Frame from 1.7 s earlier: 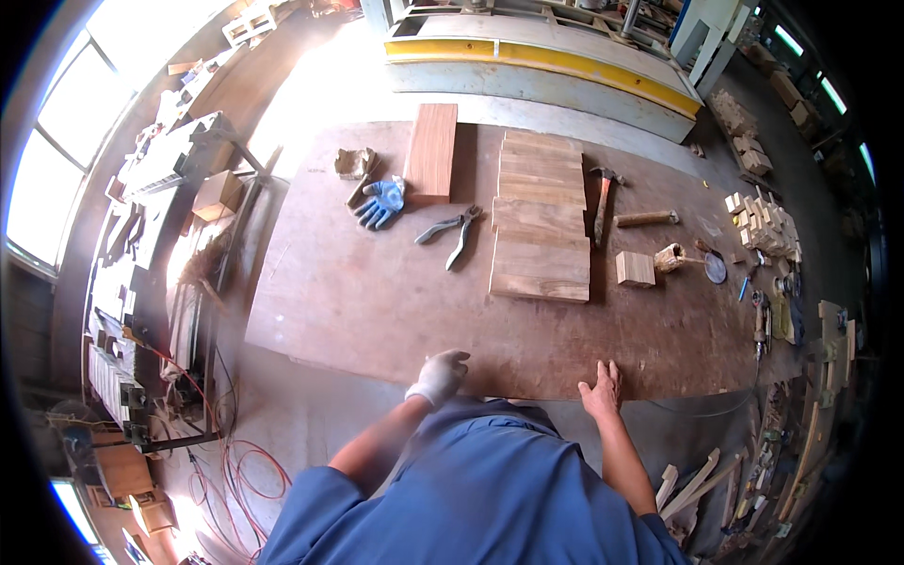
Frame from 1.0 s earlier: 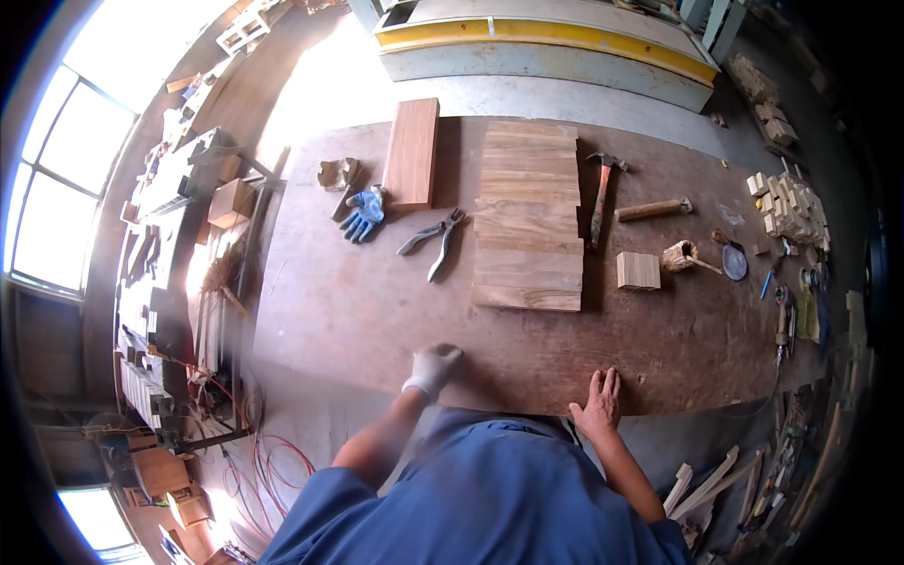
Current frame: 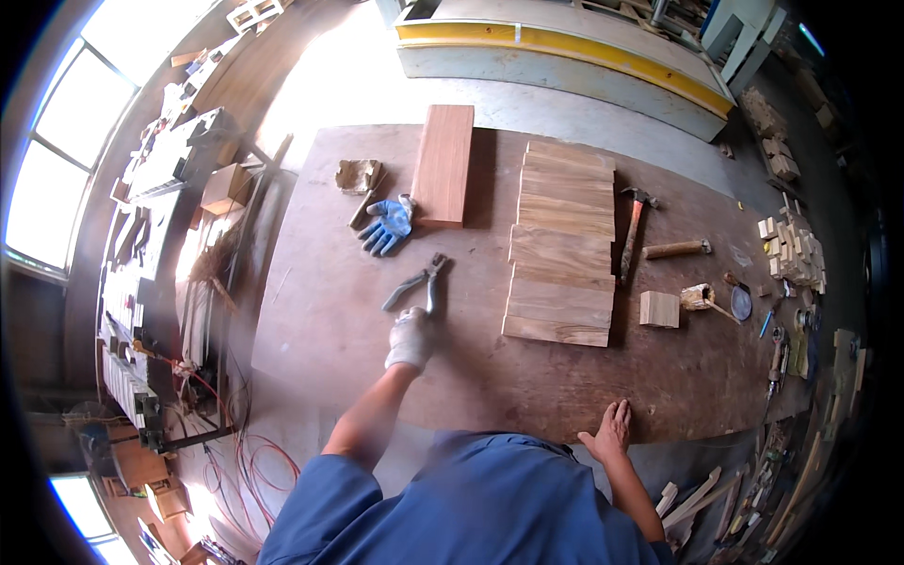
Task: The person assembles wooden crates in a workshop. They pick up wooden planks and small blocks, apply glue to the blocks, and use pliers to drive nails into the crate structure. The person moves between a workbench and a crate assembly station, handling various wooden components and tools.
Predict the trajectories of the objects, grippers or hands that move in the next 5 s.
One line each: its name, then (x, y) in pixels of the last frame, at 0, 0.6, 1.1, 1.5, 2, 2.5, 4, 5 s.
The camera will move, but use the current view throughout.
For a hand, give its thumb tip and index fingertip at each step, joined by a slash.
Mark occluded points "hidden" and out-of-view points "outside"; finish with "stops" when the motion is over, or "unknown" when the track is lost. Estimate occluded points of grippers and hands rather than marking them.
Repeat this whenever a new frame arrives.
grey-handled pliers: (424, 281) (382, 255) stops
large reddish wooden block: (444, 165) (444, 165) (444, 165) (445, 161) (447, 168) (462, 254) (459, 331) (445, 322)
left hand: (429, 324)/(424, 318) (398, 289)/(390, 289) (439, 262)/(411, 243) (465, 223)/(428, 199) (471, 229)/(422, 200) (472, 334)/(429, 300) (433, 382)/(439, 372) (414, 377)/(401, 355)

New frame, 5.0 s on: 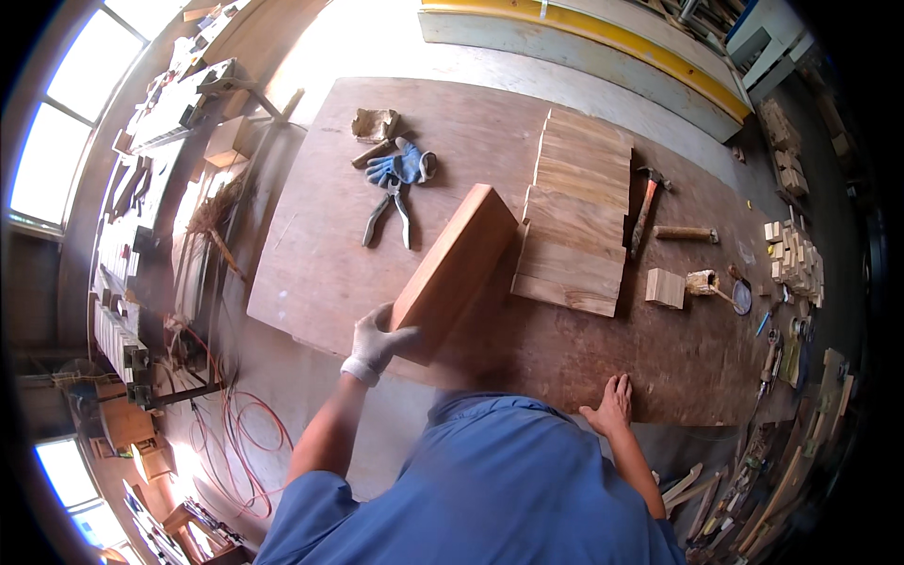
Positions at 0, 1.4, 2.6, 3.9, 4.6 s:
large reddish wooden block: (455, 274) (416, 376) (249, 464) (192, 254) (149, 196)
left hand: (417, 329)/(405, 307) (419, 398)/(402, 383) (278, 461)/(274, 450) (216, 365)/(218, 367) (244, 347)/(251, 355)
right hand: (583, 410)/(617, 376) (588, 401)/(622, 361) (297, 438)/(280, 423) (224, 260)/(235, 241) (165, 193)/(176, 191)

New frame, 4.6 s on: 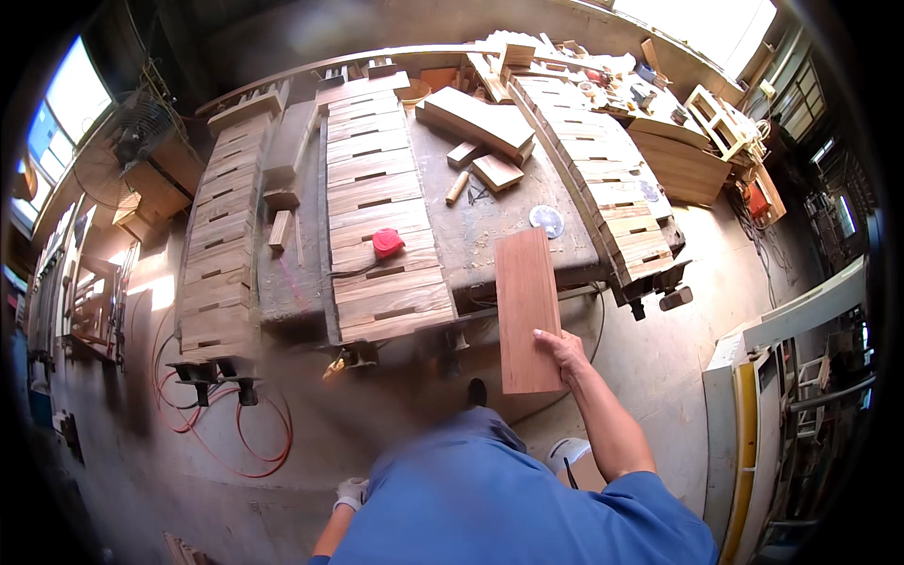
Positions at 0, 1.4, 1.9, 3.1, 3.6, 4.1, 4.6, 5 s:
large reddish wooden block: (528, 311) (519, 227) stops
red tape measure: (387, 243) (387, 243) (387, 243) (387, 243) (387, 243) (383, 243) (390, 213) (390, 214)
left hand: (368, 480)/(363, 481) (396, 489)/(391, 490) (399, 494)/(396, 493) (395, 505)/(398, 503) (378, 501)/(376, 499) (410, 498)/(412, 499) (426, 501)/(429, 498) (430, 495)/(433, 498)
right hand: (537, 334)/(539, 336) (516, 272)/(510, 291) (501, 279)/(498, 298) (504, 346)/(504, 354) (462, 273)/(465, 274) (382, 261)/(392, 235) (391, 223)/(393, 201) (392, 294)/(381, 262)

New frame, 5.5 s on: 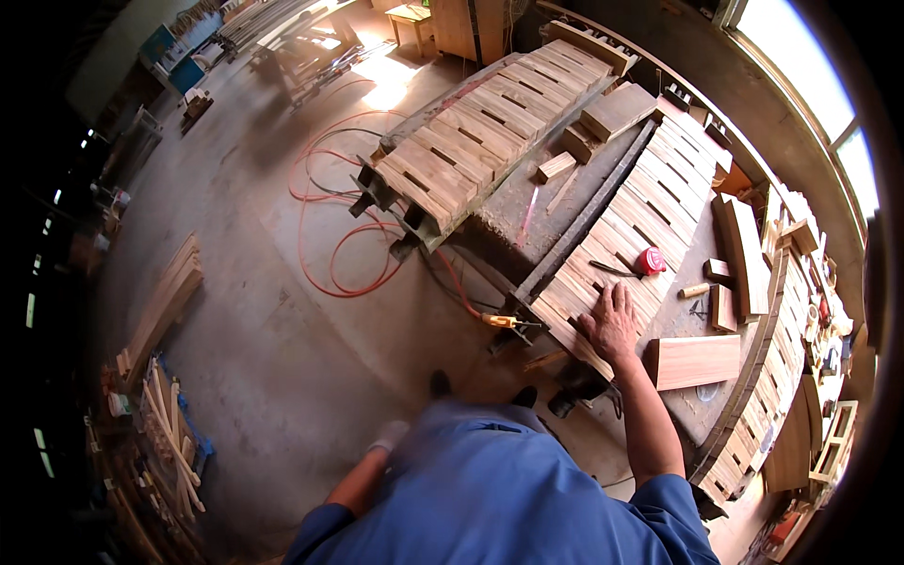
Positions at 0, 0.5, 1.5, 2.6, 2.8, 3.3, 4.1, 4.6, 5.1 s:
left hand: (411, 430)/(409, 431) (411, 410)/(410, 408) (419, 392)/(410, 389) (436, 371)/(432, 360) (439, 364)/(433, 356) (456, 336)/(453, 333) (441, 372)/(440, 371) (398, 511)/(405, 511) outside
right hand: (585, 317)/(611, 285) (580, 321)/(608, 286) (574, 329)/(603, 300) (492, 489)/(488, 493) (482, 494)/(475, 496) (433, 480)/(426, 478) (305, 425)/(303, 419) (262, 404)/(261, 392) (256, 406)/(258, 396)

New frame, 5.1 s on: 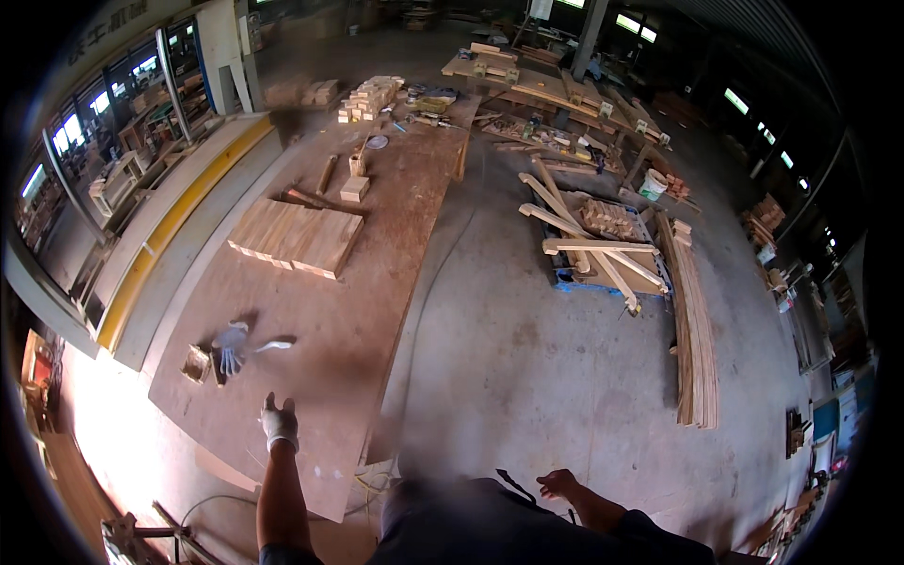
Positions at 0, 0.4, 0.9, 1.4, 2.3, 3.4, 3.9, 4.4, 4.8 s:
grey-handled pliers: (266, 349) (262, 356) (279, 372) (308, 415) (399, 466) outside outside outside outside
left hand: (286, 404)/(271, 396) (289, 377)/(279, 372) (283, 400)/(281, 393) (313, 443)/(310, 437) (444, 495)/(430, 485) outside outside outside outside
right hand: (535, 478)/(539, 488) (537, 482)/(539, 490) (528, 483)/(530, 492) (500, 461)/(504, 467) (423, 487)/(419, 497) outside outside outside outside

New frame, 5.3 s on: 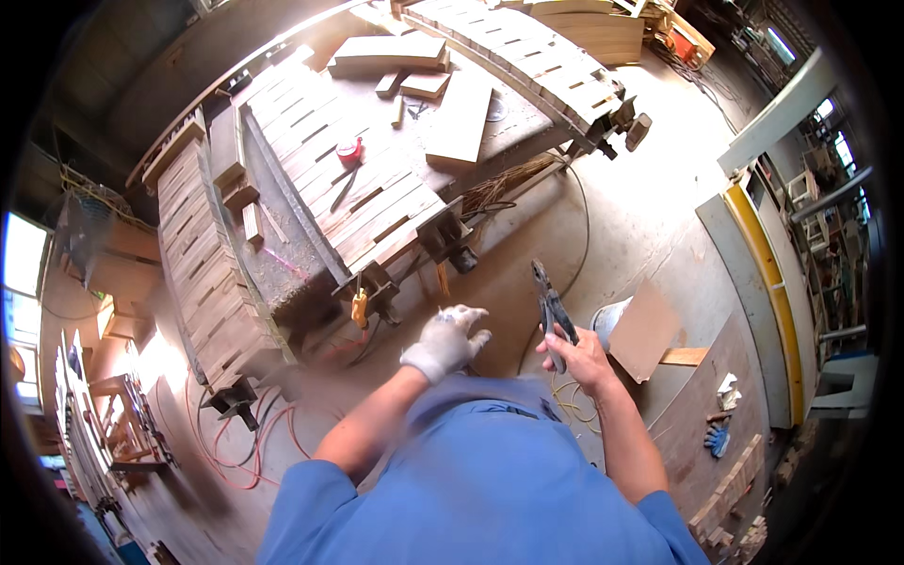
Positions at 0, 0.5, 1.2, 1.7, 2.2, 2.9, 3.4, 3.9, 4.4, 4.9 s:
grey-handled pliers: (552, 311) (509, 220) (473, 209) (473, 205) (478, 221) (476, 217) (478, 221) (484, 215) (476, 204) (507, 171)
large reddish wooden block: (459, 120) (459, 120) (459, 120) (459, 120) (459, 120) (459, 120) (459, 120) (459, 120) (462, 119) (472, 99)
left hand: (488, 336)/(484, 315) (432, 212)/(420, 196) (406, 209)/(389, 202) (409, 207)/(391, 198) (409, 207)/(391, 199) (409, 208)/(390, 200) stops
right hand: (549, 339)/(545, 337) (522, 244)/(530, 251) (497, 211)/(494, 212) (496, 203)/(493, 204) (489, 218)/(495, 238) (487, 210)/(495, 231) (490, 215)/(498, 237) (494, 222)/(497, 237) (487, 213)/(485, 224) (513, 180)/(510, 188)

